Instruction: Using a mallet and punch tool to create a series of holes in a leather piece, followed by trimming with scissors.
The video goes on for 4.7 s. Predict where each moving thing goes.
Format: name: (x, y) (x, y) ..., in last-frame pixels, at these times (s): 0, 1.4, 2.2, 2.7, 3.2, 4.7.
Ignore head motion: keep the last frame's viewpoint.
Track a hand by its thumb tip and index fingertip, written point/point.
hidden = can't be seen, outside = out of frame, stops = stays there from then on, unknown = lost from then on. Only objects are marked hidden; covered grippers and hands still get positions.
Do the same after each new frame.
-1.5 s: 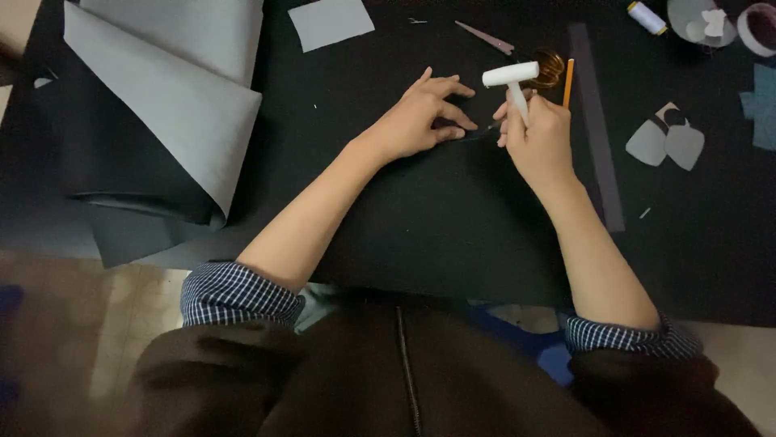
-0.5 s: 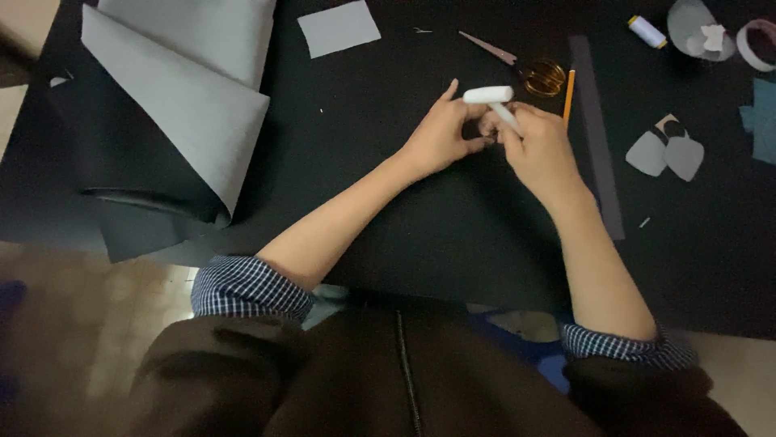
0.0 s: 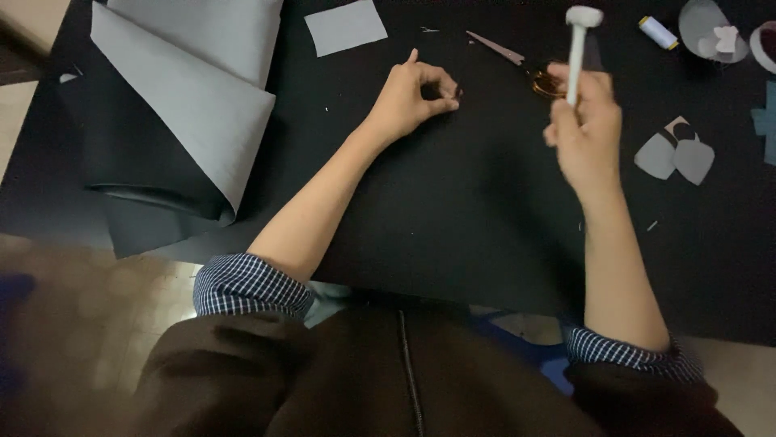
white mallet: (577, 51) (506, 70) (505, 127) (506, 117) (479, 124) (475, 119)
metal punch tool: (462, 85) (469, 86) (483, 122) (493, 145) hidden hidden
left hand: (459, 105)/(455, 99) (461, 111)/(455, 105) (495, 156)/(494, 139) (448, 87)/(453, 72) (457, 118)/(456, 86) (453, 116)/(460, 87)
right hand: (559, 100)/(550, 68) (519, 113)/(517, 100) (505, 118)/(509, 126) (502, 137)/(495, 134) (482, 143)/(487, 139) (484, 141)/(486, 143)

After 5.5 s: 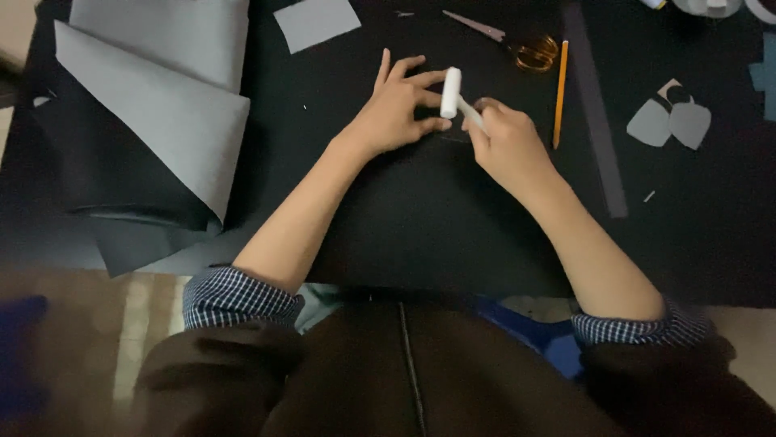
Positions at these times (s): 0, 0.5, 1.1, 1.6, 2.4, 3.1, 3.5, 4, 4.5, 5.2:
white mallet: (463, 106) (487, 84) (503, 72) (479, 81) (476, 87) (554, 40) (539, 30) (488, 46) (476, 54) (481, 51)
metal punch tool: hidden (484, 109) (481, 111) (475, 107) (472, 97) (459, 87) (437, 63) stops
left hand: (448, 126)/(453, 111) (459, 120)/(477, 99) (458, 115)/(472, 61) (455, 114)/(472, 56) (452, 110)/(468, 75) (455, 102)/(460, 90) (436, 84)/(435, 78) (439, 86)/(439, 83) stops
right hand: (467, 123)/(471, 128) (475, 104)/(473, 119) (482, 95)/(481, 103) (470, 100)/(472, 106) (469, 108)/(467, 114) (539, 60)/(535, 56) (530, 67)/(521, 32) (504, 85)/(502, 80) (493, 94)/(492, 91) (502, 90)/(496, 89)

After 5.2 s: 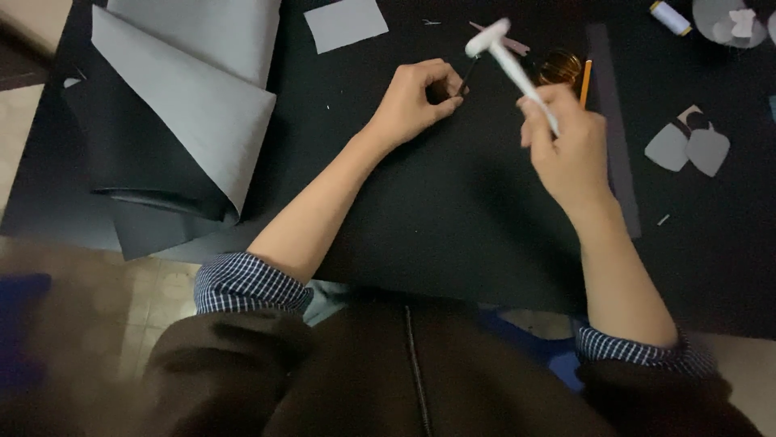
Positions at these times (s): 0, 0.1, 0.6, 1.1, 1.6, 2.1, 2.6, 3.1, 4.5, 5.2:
white mallet: (509, 67) (542, 43) (509, 59) (518, 51) (535, 38) (606, 59) (527, 92) (504, 116) (504, 113) (568, 77)
metal punch tool: (468, 76) (467, 77) (468, 77) (470, 77) (469, 78) (483, 96) (494, 122) (484, 124) (499, 119) (488, 84)
left hand: (461, 99)/(459, 97) (462, 97)/(459, 95) (461, 98)/(458, 96) (461, 99)/(458, 98) (461, 100)/(458, 96) (476, 115)/(473, 112) (473, 121)/(491, 110) (472, 129)/(485, 116) (474, 129)/(491, 101) (479, 116)/(481, 108)
right hand: (526, 107)/(520, 105) (545, 94)/(540, 95) (525, 106)/(517, 111) (527, 107)/(518, 107) (540, 98)/(530, 98) (549, 98)/(550, 97) (504, 102)/(495, 124) (498, 122)/(491, 134) (503, 121)/(495, 119) (534, 92)/(522, 72)

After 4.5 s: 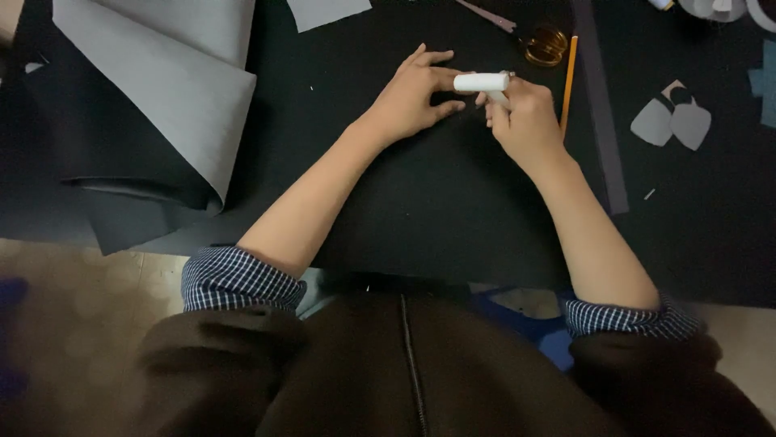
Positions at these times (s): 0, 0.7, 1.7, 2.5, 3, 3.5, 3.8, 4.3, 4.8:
white mallet: (492, 91) (557, 49) (524, 2) (505, 32) (528, 13) (556, 2) (535, 8) (557, 3) (500, 56)
metal punch tool: (487, 97) (476, 60) (460, 50) (460, 60) (458, 61) (457, 59) (457, 59) (458, 59) (455, 68)
left hand: (462, 108)/(478, 79) (467, 95)/(469, 86) (458, 83)/(449, 79) (457, 84)/(448, 81) (456, 85)/(445, 84) stops
right hand: (491, 99)/(483, 97) (523, 65)/(510, 46) (542, 69)/(529, 75) (529, 81)/(526, 91) (555, 75)/(544, 80) (572, 69)/(555, 73) (557, 77)/(541, 81) (582, 64)/(563, 69) (546, 83)/(529, 90)

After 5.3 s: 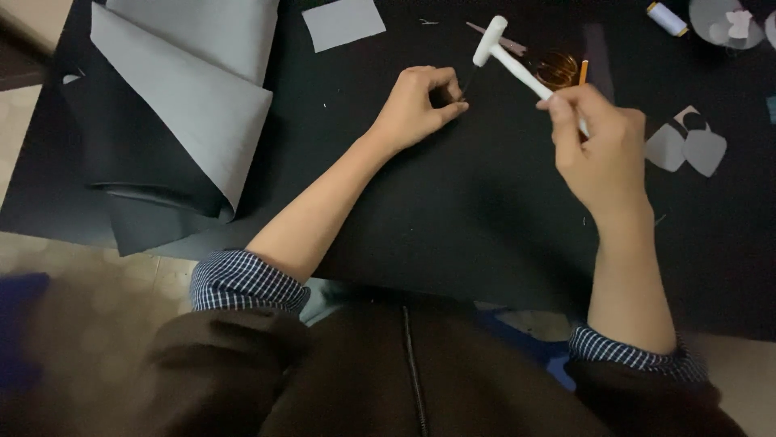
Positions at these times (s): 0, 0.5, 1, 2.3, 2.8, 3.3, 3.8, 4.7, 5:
white mallet: (518, 69) (530, 71) (476, 117) (529, 77) (529, 68) (527, 72) (524, 73) (496, 111) (489, 123)
metal punch tool: (468, 84) (492, 120) hidden (497, 125) (494, 125) (494, 127) (494, 126) (493, 130) (488, 135)
notched black leather piece: (469, 118) (469, 118) hidden (479, 143) (488, 172) (489, 171) (484, 177) (468, 125) (466, 129)
left hand: (467, 104)/(450, 107) (492, 137)/(477, 137) (469, 133)/(476, 112) (498, 172)/(486, 93) (539, 234)/(513, 168) (536, 224)/(516, 170) (518, 230)/(506, 201) (454, 115)/(455, 86) (450, 124)/(454, 88)
right hand: (554, 102)/(540, 108) (485, 121)/(499, 87) (479, 136)/(486, 136) (501, 102)/(497, 119) (504, 95)/(497, 116) (503, 96)/(497, 119) (501, 98)/(496, 117) (496, 127)/(495, 142) (489, 136)/(493, 144)

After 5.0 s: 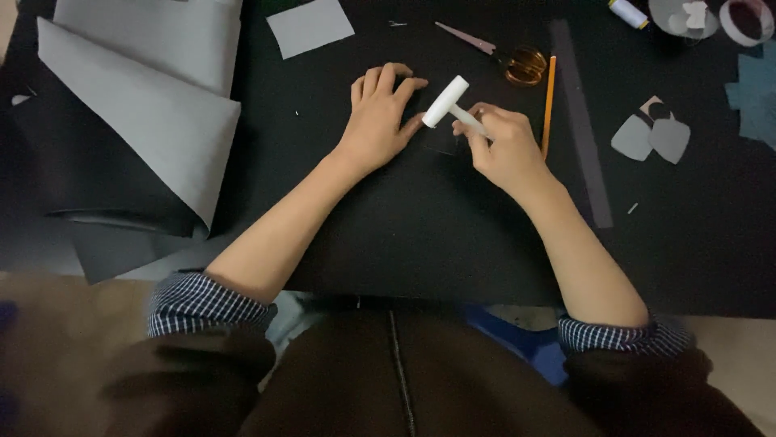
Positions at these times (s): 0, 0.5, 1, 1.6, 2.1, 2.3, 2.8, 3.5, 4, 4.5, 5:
white mallet: (461, 115) (581, 45) (622, 38) (575, 52) (590, 55) (592, 52) (601, 39) (560, 52) (557, 47) (515, 66) (550, 51)
metal punch tool: (461, 127) (505, 92) (537, 90) (553, 71) (570, 77) (571, 75) (579, 63) hidden hidden hidden hidden
notched black leather piece: (439, 123) (436, 105) (441, 87) (485, 129) (487, 129) (485, 128) (486, 106) (441, 109) (441, 109) hidden hidden
grey-backed black leather rectangle: (310, 28) (310, 28) (310, 28) (310, 28) (310, 28) (310, 28) (310, 28) (326, 23) (413, 42) (447, 116) (462, 96)
left hand: (423, 118)/(424, 82) (419, 110)/(428, 82) (439, 91)/(405, 104) (468, 140)/(467, 143) (477, 138)/(478, 139) (479, 137)/(479, 138) (460, 122)/(460, 145) (327, 45)/(309, 25) (381, 45)/(392, 55) (432, 96)/(430, 108) (406, 85)/(405, 92)
right hand: (462, 128)/(466, 136) (542, 65)/(515, 82) (592, 57)/(560, 74) (538, 79)/(518, 96) (541, 86)/(531, 98) (540, 84)/(538, 102) (551, 66)/(548, 83) (531, 69)/(514, 63) (525, 73)/(509, 72) (483, 97)/(476, 104) (504, 85)/(503, 87)

